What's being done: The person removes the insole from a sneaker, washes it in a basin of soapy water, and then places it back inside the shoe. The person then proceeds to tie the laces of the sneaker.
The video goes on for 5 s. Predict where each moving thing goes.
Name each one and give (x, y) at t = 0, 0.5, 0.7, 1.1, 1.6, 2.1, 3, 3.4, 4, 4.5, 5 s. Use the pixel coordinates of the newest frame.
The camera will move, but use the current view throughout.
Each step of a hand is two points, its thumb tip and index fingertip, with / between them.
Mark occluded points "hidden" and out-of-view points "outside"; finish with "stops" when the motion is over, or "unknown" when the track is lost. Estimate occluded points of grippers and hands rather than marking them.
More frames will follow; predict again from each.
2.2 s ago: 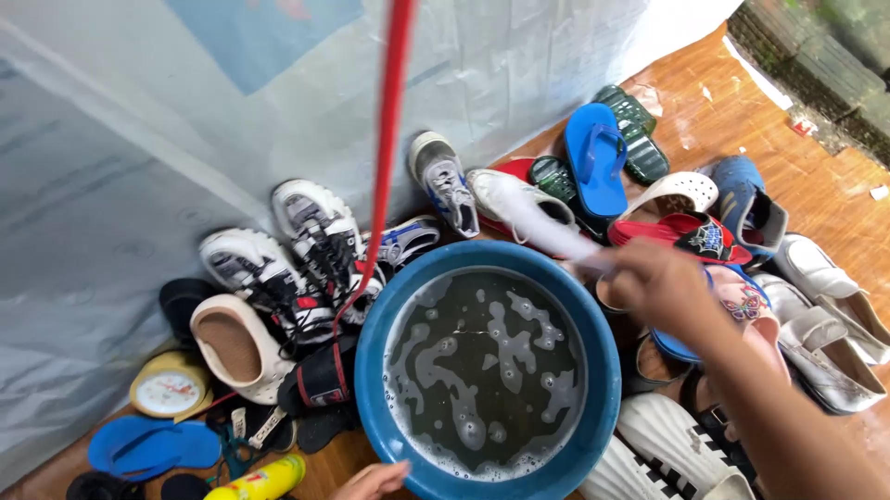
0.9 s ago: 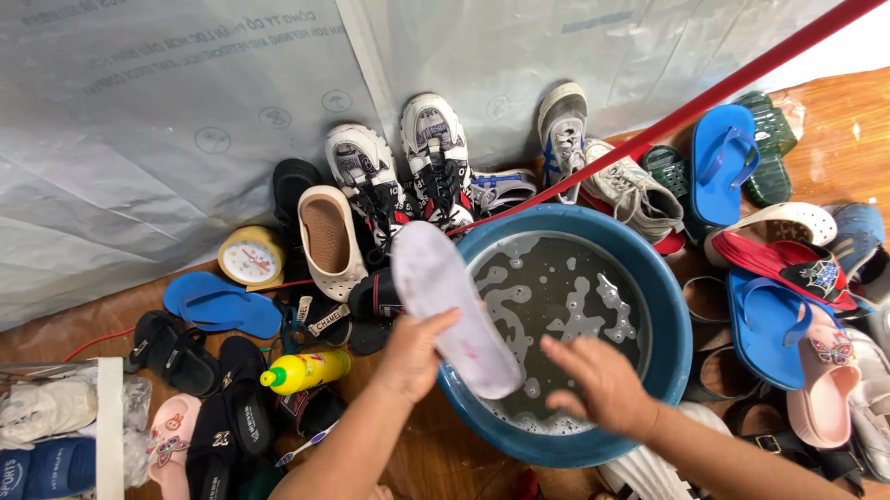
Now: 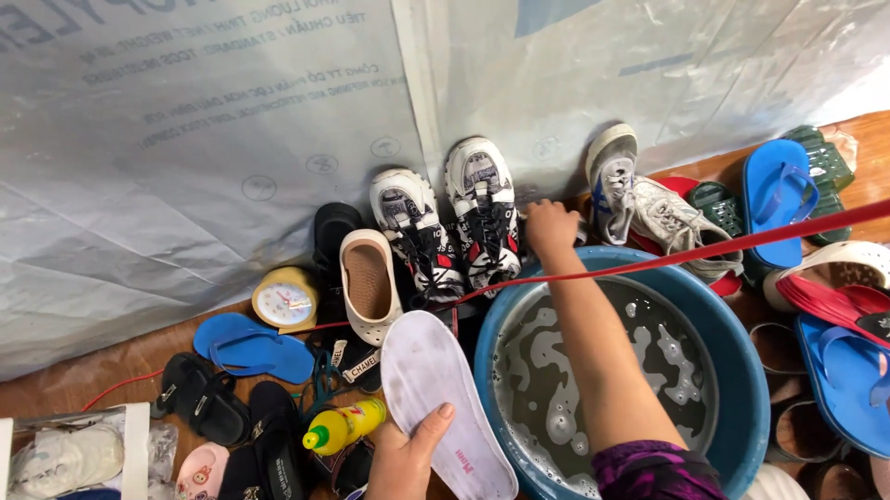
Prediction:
white insole: (444, 406) (458, 415) (492, 429) (526, 494) outside (413, 455) outside stops
gray sneaker with blue stripes: (528, 229) (587, 177) (650, 196) (629, 394) (492, 481) (505, 498) (510, 486) (513, 483) (515, 481) (513, 487) (512, 492)
left hand: (443, 414)/(438, 410) (456, 415)/(466, 405) (484, 419)/(497, 413) (539, 454)/(532, 431) (423, 480)/(424, 448) (414, 434)/(404, 427) outside/(506, 497) (510, 499)/(506, 492) (507, 498)/(505, 497) (495, 494)/(496, 492) (458, 467)/(460, 465)
right hand: (536, 217)/(537, 214) (613, 192)/(621, 188) (687, 209)/(681, 210) (668, 394)/(668, 400) (511, 490)/(511, 488) outside/(543, 493) outside/(529, 497) (537, 499)/(531, 497) (531, 498)/(528, 491) (534, 497)/(529, 485) outside/(531, 482)

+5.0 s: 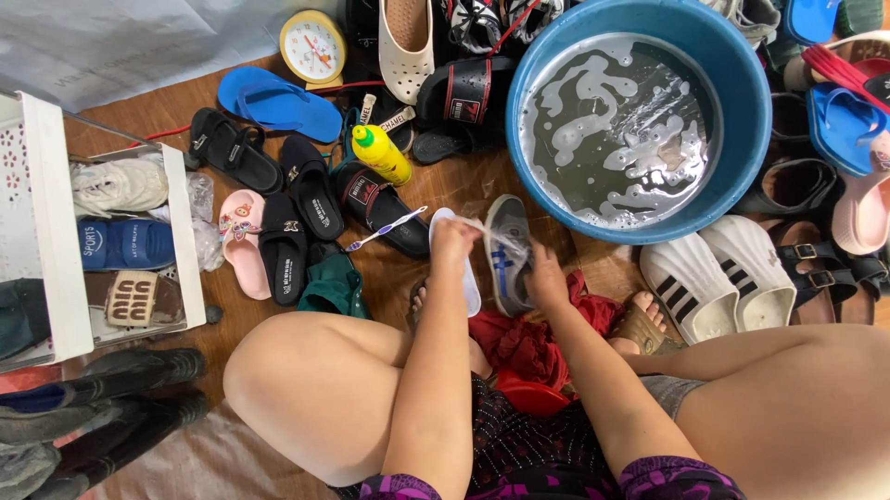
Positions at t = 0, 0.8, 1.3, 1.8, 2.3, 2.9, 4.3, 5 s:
left hand: (465, 226)/(466, 225) (508, 275)/(489, 260) (492, 256)/(489, 257) (500, 265)/(487, 249) (498, 268)/(494, 252) (504, 267)/(498, 255) (504, 267)/(496, 253) (487, 235)/(498, 247)
right hand: (528, 277)/(530, 239) (520, 266)/(517, 250) (546, 265)/(551, 248) (535, 268)/(532, 251) (527, 261)/(527, 258) (533, 264)/(536, 239) (515, 250)/(518, 233) (525, 269)/(519, 243)

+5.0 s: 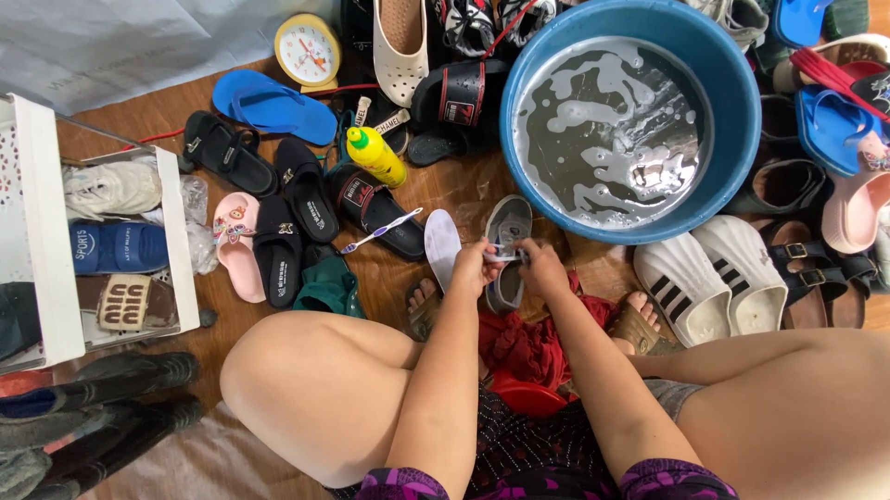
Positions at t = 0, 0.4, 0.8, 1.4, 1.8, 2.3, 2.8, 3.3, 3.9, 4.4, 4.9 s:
left hand: (482, 238)/(493, 250) (484, 235)/(484, 236) (491, 259)/(484, 258) (493, 262)/(489, 262) (489, 261)/(487, 262) (490, 262)/(490, 263) (491, 261)/(490, 264) (493, 264)/(488, 263) (506, 261)/(517, 238) (494, 245)/(494, 244) (504, 257)/(504, 256)
right hand: (521, 271)/(514, 245) (529, 272)/(526, 248) (527, 270)/(524, 244) (520, 270)/(525, 259) (506, 261)/(516, 260) (503, 264)/(515, 244) (520, 256)/(520, 260) (527, 261)/(533, 247) (529, 275)/(535, 270) stops

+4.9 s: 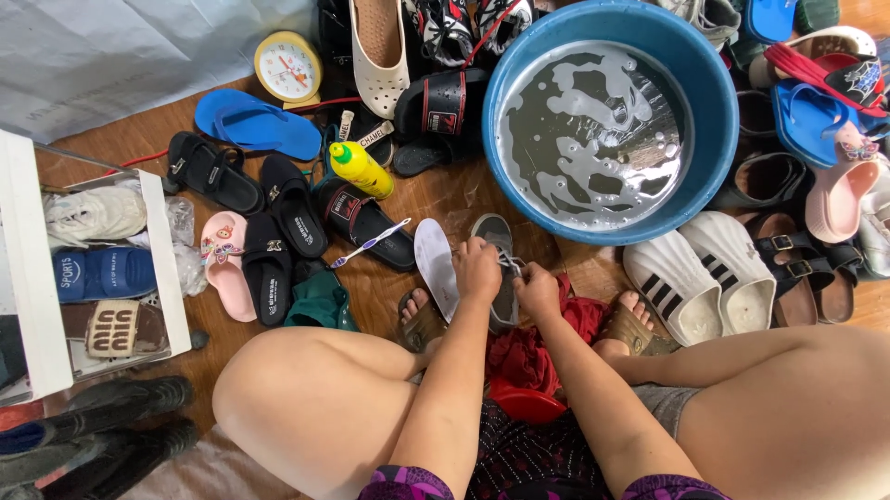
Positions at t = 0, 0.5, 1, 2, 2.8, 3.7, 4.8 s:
left hand: (492, 264)/(493, 263) (509, 247)/(506, 244) (478, 255)/(478, 250) (497, 270)/(493, 272) (474, 236)/(471, 245) (470, 252)/(457, 246) (483, 276)/(479, 286)
right hand: (516, 282)/(518, 276) (507, 281)/(513, 251) (511, 252)/(507, 255) (509, 255)/(504, 246) (524, 284)/(536, 260) (522, 281)/(524, 252) (535, 260)/(546, 247)

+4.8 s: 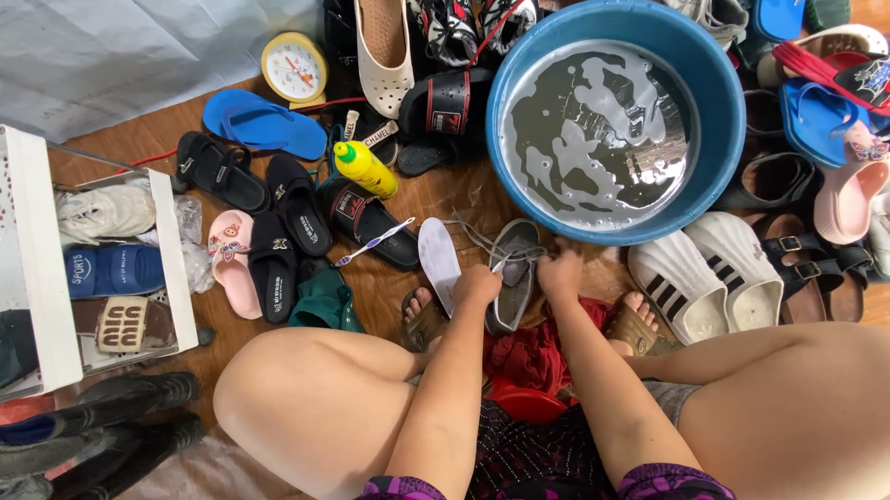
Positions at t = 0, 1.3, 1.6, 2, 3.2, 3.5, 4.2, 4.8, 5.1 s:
white insole: (439, 262) (439, 262) (439, 262) (439, 262) (439, 262) (439, 262) (439, 262) (449, 242) (454, 261)
left hand: (493, 272)/(490, 283) (494, 275)/(490, 282) (491, 274)/(485, 282) (495, 271)/(489, 279) (514, 267)/(499, 246) (503, 261)/(503, 251) (495, 249)/(499, 249) (462, 255)/(429, 246) (438, 263)/(422, 261)
right hand: (546, 258)/(558, 245) (526, 259)/(527, 260) (536, 260)/(532, 255) (553, 260)/(581, 253) (519, 249)/(513, 242) (508, 263)/(521, 239) (525, 258)/(521, 245) (539, 247)/(549, 252) (538, 258)/(556, 243)

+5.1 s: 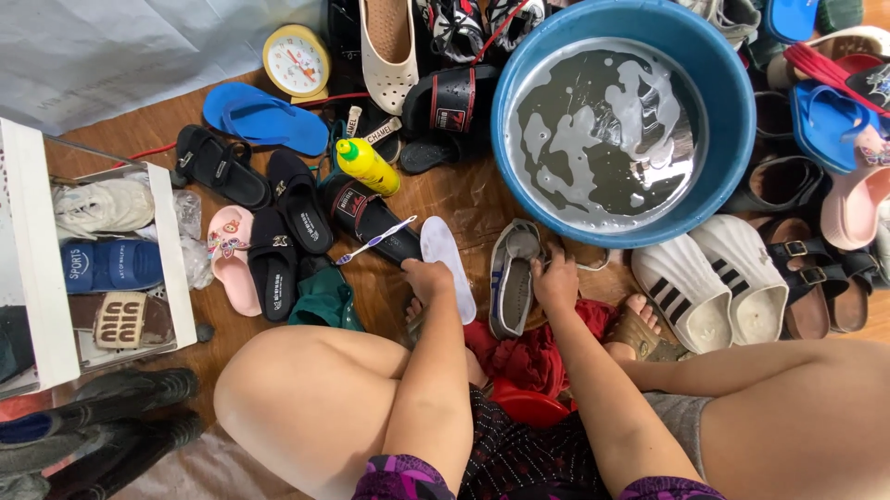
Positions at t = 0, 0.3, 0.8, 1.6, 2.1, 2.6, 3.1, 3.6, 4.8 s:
white insole: (448, 265) (461, 232) (558, 276) (527, 313) (519, 295) (522, 291) (522, 279) (520, 275) (524, 285)
left hand: (433, 266)/(416, 264) (439, 219)/(435, 220) (521, 282)/(494, 282) (501, 282)/(496, 280) (501, 293)/(496, 289) (508, 287)/(502, 286) stops
right hand: (533, 262)/(551, 246) (519, 252)/(526, 250) (554, 264)/(559, 262) (527, 293)/(532, 303) (519, 280)/(529, 276) (534, 292)/(536, 285) (525, 285)/(538, 283) (533, 282)/(535, 282) (546, 299)/(547, 301)

